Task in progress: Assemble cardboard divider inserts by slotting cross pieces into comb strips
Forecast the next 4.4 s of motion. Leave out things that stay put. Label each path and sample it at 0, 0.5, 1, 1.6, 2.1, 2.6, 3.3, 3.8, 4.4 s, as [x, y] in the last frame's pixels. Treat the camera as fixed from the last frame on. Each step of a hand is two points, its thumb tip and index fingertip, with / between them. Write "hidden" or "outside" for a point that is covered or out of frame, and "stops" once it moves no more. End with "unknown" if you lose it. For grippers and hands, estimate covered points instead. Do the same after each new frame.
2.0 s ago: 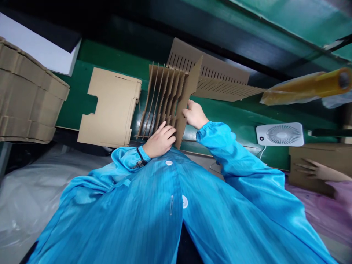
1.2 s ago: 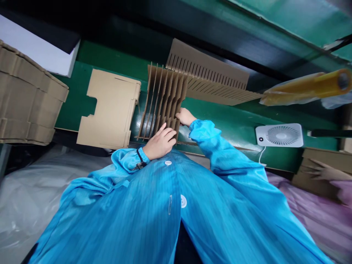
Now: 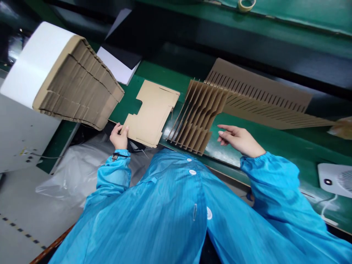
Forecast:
notched cardboard cross piece: [153, 114] [195, 119] [264, 126] [241, 121] [231, 117] [228, 117] [229, 116] [225, 118] [222, 119]
left hand: [126, 126]/[124, 126] [184, 169]/[200, 167] [202, 156]/[207, 152] [201, 154]/[205, 151] [201, 153]/[204, 152] [200, 153]/[203, 152] [201, 154]/[204, 153] [201, 155]/[205, 154] [134, 133]/[119, 124]
right hand: [215, 133]/[214, 127] [193, 110]/[184, 109] [259, 120]/[259, 121] [232, 119]/[235, 119] [222, 126]/[220, 128] [219, 128]/[217, 132] [222, 127]/[223, 129] unknown

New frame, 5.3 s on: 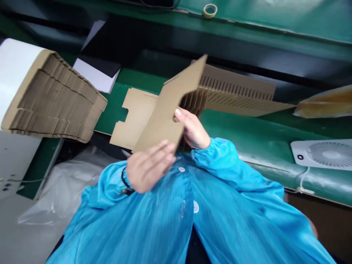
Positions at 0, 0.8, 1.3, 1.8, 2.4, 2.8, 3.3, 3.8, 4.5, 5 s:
notched cardboard cross piece: [165, 114] [229, 114] [217, 113] [208, 118] [203, 120] [205, 116] [205, 116] [205, 116] [205, 116] hidden
notched cardboard cross piece: [136, 117] [136, 117] [136, 117] [136, 117] [136, 117] [140, 120] [132, 121] [225, 112] [237, 116] [221, 113]
left hand: [166, 165]/[177, 158] [191, 153]/[196, 147] [190, 151]/[197, 147] [190, 151]/[196, 149] [177, 141]/[181, 133] [121, 141]/[109, 139] [97, 136]/[91, 137] [199, 165]/[209, 159] [197, 155]/[202, 150] [197, 152]/[201, 151]
right hand: [170, 107]/[163, 108] [228, 113]/[225, 113] [212, 117]/[219, 117] [204, 125]/[202, 126] [197, 128]/[198, 131] [211, 128]/[210, 123] [193, 125]/[191, 120] [229, 105]/[219, 106] [237, 112]/[233, 111] [220, 118]/[219, 117]

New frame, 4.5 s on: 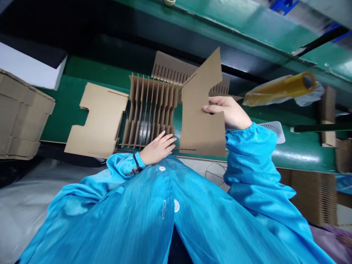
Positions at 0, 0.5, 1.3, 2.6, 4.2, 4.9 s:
notched cardboard cross piece: [200, 111] [188, 109] [178, 116] [176, 108] hidden hidden
notched cardboard cross piece: [101, 121] [101, 121] [101, 121] [119, 109] [195, 114] [182, 116]
left hand: [171, 152]/[174, 146] [170, 150]/[174, 148] [158, 143]/[161, 136] [103, 170]/[105, 159] [170, 151]/[174, 143] [170, 151]/[173, 143]
right hand: [199, 108]/[195, 108] [187, 114]/[185, 113] [169, 121]/[171, 121] [170, 120]/[162, 113] [190, 115]/[194, 114] [179, 124]/[178, 127]

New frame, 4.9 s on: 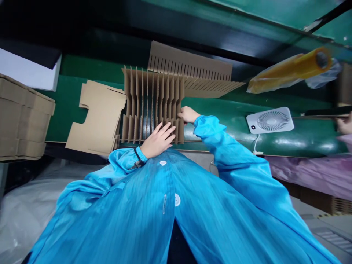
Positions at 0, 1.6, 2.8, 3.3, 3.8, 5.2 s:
notched cardboard cross piece: [100, 119] [177, 107] [196, 105] hidden hidden [185, 110]
left hand: [171, 145]/[174, 137] [171, 161]/[181, 159] [172, 145]/[177, 139] [173, 145]/[177, 139] unknown
right hand: [179, 117]/[178, 120] [180, 98]/[175, 104] [190, 106]/[195, 106] unknown

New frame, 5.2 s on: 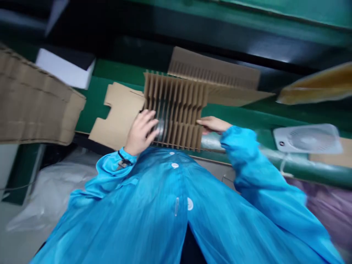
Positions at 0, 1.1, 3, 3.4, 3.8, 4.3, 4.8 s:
notched cardboard cross piece: [120, 116] [121, 94] hidden [224, 113] [217, 114] [208, 118] [204, 113]
notched cardboard cross piece: hidden [116, 115] [116, 115] [116, 115] [116, 115] [116, 115] [128, 111]
left hand: [155, 133]/[155, 123] [110, 146]/[102, 138] [185, 149]/[195, 141] [185, 149]/[195, 140] [185, 149]/[196, 140] [182, 147]/[189, 136] unknown
right hand: [198, 125]/[198, 127] [191, 117]/[184, 112] unknown

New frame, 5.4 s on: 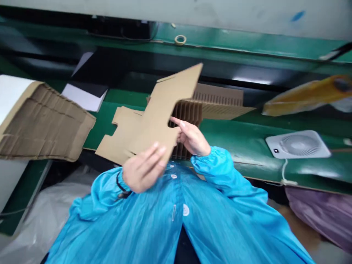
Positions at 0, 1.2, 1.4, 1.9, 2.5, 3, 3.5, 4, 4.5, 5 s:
notched cardboard cross piece: [158, 117] [217, 127] [226, 128] [215, 131] [204, 131] [204, 131] [204, 131] [204, 131] [204, 131] hidden
notched cardboard cross piece: [122, 134] [122, 134] [122, 134] [122, 134] [122, 134] [124, 137] [123, 130] [116, 131] [88, 125] [197, 124]
left hand: [157, 166]/[164, 162] [194, 159]/[198, 151] [194, 159]/[198, 150] [193, 159]/[202, 154] [117, 150]/[95, 148] [102, 149]/[98, 147] [94, 134]/[83, 135] [83, 143]/[76, 141] [52, 145]/[46, 147] [207, 176]/[210, 175]

